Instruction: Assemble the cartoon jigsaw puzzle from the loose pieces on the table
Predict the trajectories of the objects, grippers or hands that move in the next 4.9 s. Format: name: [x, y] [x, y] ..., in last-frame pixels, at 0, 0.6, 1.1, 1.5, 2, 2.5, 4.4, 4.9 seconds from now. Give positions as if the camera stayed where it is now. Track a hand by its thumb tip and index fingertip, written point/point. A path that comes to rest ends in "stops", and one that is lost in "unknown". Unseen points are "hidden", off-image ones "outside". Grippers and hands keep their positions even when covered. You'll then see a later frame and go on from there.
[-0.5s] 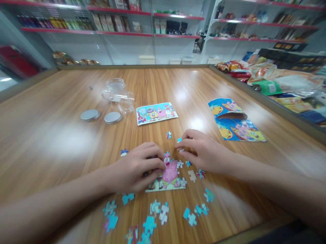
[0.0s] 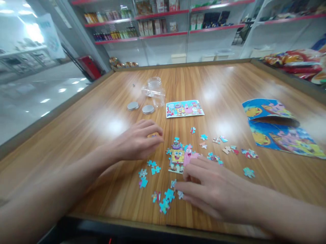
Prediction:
left hand: [160, 142]/[165, 143] [150, 173]/[142, 164] [156, 161]/[152, 157] [155, 139]/[156, 138] [155, 142]/[151, 143] [155, 143]/[151, 145] unknown
right hand: [188, 190]/[186, 191] [199, 189]/[200, 199] [199, 188]/[200, 197] [195, 189]/[199, 195] [208, 162]/[212, 168] [230, 131]/[228, 133] [218, 143]/[216, 145] [219, 150]/[217, 150]

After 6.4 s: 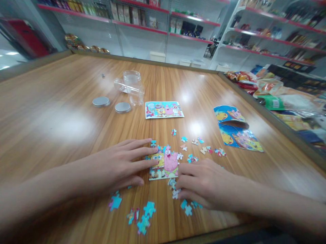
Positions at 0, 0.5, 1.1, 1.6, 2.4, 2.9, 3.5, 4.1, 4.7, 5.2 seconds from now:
white and pink puzzle piece: [176, 194] [176, 194] [176, 194] [182, 184] [184, 188] [186, 186] [184, 169] [178, 158] stops
right hand: [179, 194]/[184, 190] [182, 193]/[186, 191] [184, 191]/[188, 189] [187, 180]/[184, 180] [196, 190]/[191, 194] [199, 185]/[193, 188] [187, 169]/[185, 171] [182, 162]/[178, 158] [186, 160]/[181, 163] [184, 165]/[178, 167]

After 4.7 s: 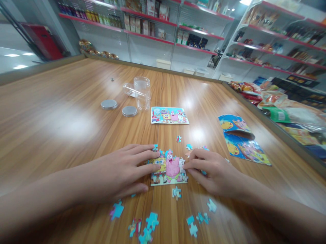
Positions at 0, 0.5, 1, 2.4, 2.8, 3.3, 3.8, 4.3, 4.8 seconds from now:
dark purple and white puzzle piece: hidden hidden hidden [136, 147] [136, 147] [138, 154] stops
left hand: [146, 185]/[163, 170] [147, 186]/[164, 169] [144, 184]/[161, 171] [142, 177]/[162, 167] [127, 145]/[132, 148] [135, 155]/[135, 155] [139, 154]/[139, 154] [141, 157]/[143, 155] [139, 157]/[144, 154]
right hand: [191, 170]/[185, 172] [189, 174]/[183, 176] [221, 132]/[215, 131] [201, 145]/[197, 146] [203, 149]/[200, 149] [200, 152]/[195, 153] [199, 153]/[194, 155] [196, 156]/[191, 156] [197, 155]/[192, 157]

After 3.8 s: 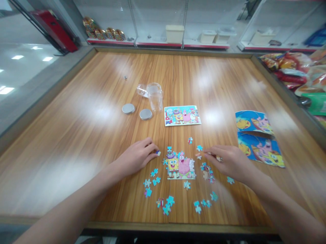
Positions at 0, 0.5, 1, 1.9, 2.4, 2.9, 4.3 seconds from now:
left hand: [157, 154]/[157, 153] [159, 156]/[160, 153] [157, 156]/[161, 153] [156, 156]/[160, 153] [155, 158]/[160, 152] [158, 171]/[168, 169] [162, 163]/[174, 156]
right hand: [208, 156]/[204, 155] [205, 158]/[201, 156] [206, 157]/[201, 156] [211, 154]/[205, 153] [204, 167]/[208, 161] [205, 166]/[209, 163] [195, 170]/[189, 166]

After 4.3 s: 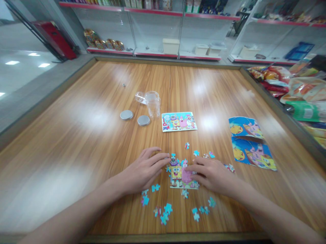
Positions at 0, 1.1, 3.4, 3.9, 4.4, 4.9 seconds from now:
left hand: [160, 169]/[172, 161] [167, 164]/[170, 162] unknown
right hand: [193, 175]/[186, 171] [193, 174]/[186, 169] [182, 174]/[181, 171] [185, 168]/[181, 169] [184, 172]/[180, 172] [185, 172]/[182, 174]

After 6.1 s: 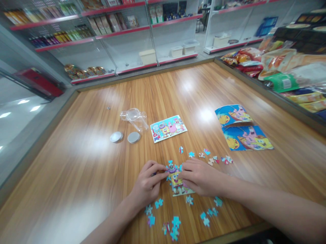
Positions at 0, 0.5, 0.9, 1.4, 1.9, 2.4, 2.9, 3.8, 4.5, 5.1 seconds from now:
right hand: [185, 182]/[183, 181] [185, 181]/[181, 180] [185, 181]/[182, 180] [188, 174]/[185, 175] [199, 156]/[195, 153] [197, 159]/[196, 159] [209, 157]/[206, 149] [208, 152]/[206, 155] [207, 153]/[206, 155] [206, 156]/[207, 155]

